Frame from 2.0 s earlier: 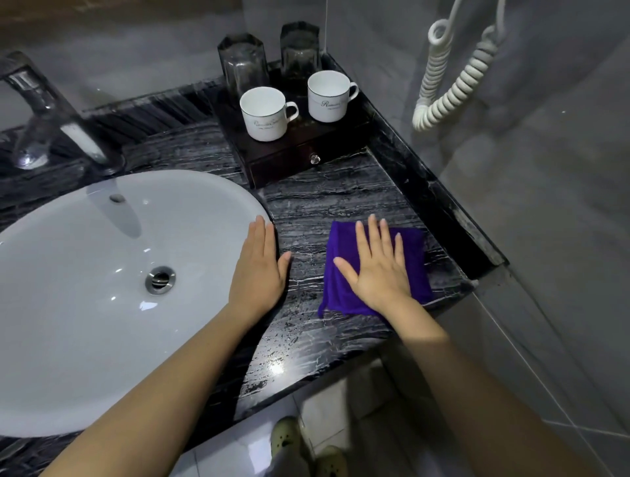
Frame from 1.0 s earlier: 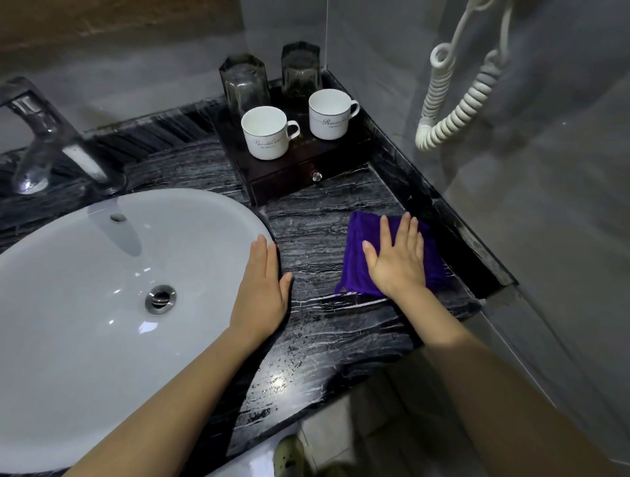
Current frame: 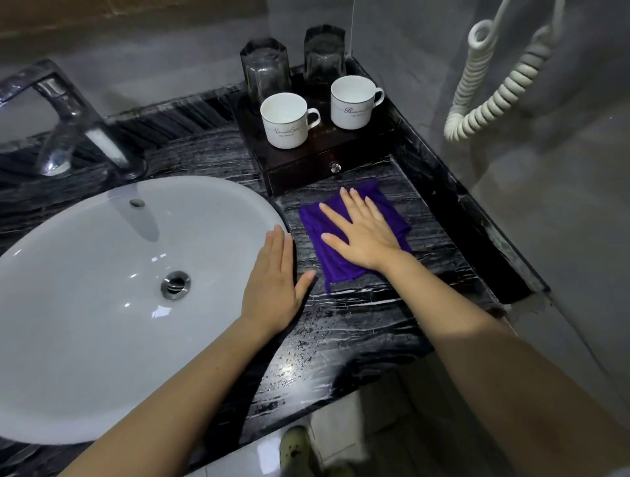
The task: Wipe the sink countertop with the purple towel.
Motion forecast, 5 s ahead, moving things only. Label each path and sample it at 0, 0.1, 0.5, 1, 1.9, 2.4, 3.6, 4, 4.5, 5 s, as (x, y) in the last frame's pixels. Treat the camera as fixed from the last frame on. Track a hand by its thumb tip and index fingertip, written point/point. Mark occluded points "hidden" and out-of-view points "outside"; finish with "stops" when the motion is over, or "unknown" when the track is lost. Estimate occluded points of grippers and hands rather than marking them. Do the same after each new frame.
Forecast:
purple towel: (354, 231) (349, 242) (347, 283) (353, 344) (356, 322) (285, 392) (311, 304) (308, 351) (299, 353) (214, 442)
left hand: (313, 270)/(285, 233) (312, 282)/(287, 241) (280, 341)/(260, 287) (276, 371)/(257, 307) (273, 379)/(257, 307) (240, 387)/(233, 335) (252, 327)/(262, 307) (267, 356)/(271, 335) (152, 409)/(159, 372) (136, 446)/(156, 375)
right hand: (324, 234)/(324, 202) (320, 247)/(317, 212) (312, 293)/(306, 253) (323, 345)/(316, 305) (319, 321)/(325, 279) (244, 401)/(267, 345) (355, 306)/(347, 282) (345, 330)/(343, 306) (273, 373)/(272, 331) outside/(188, 430)

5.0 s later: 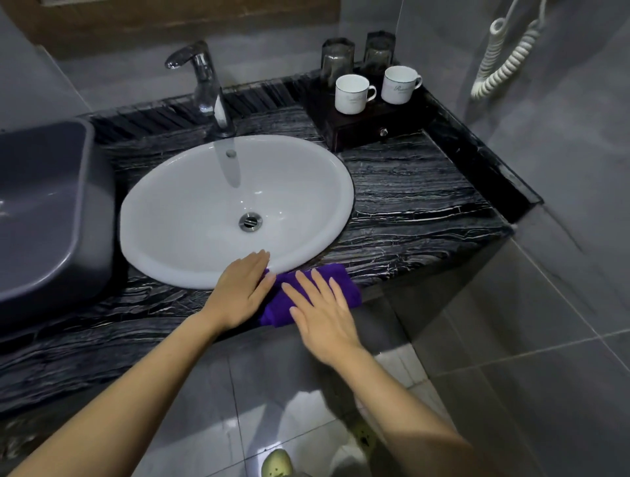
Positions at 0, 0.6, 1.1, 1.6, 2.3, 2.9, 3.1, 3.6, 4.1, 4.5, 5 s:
purple towel: (310, 293) (395, 218) (417, 207) (424, 172) (369, 261) (293, 299) (276, 302) (262, 308) (95, 319) (75, 358) (53, 353)
left hand: (272, 274)/(265, 253) (316, 264)/(306, 236) (372, 232)/(356, 208) (381, 227)/(357, 207) (327, 266)/(331, 243) (251, 298)/(254, 271) (246, 307)/(247, 280) (223, 307)/(227, 291) (37, 340)/(35, 329) (27, 367)/(36, 345) (13, 385)/(8, 379)
right hand: (294, 309)/(289, 289) (379, 216)/(381, 201) (405, 210)/(400, 193) (414, 175)/(409, 161) (349, 269)/(349, 244) (269, 312)/(269, 283) (274, 305)/(269, 277) (292, 291)/(289, 277) (118, 293)/(104, 286) (82, 317)/(68, 316) (67, 316)/(52, 309)

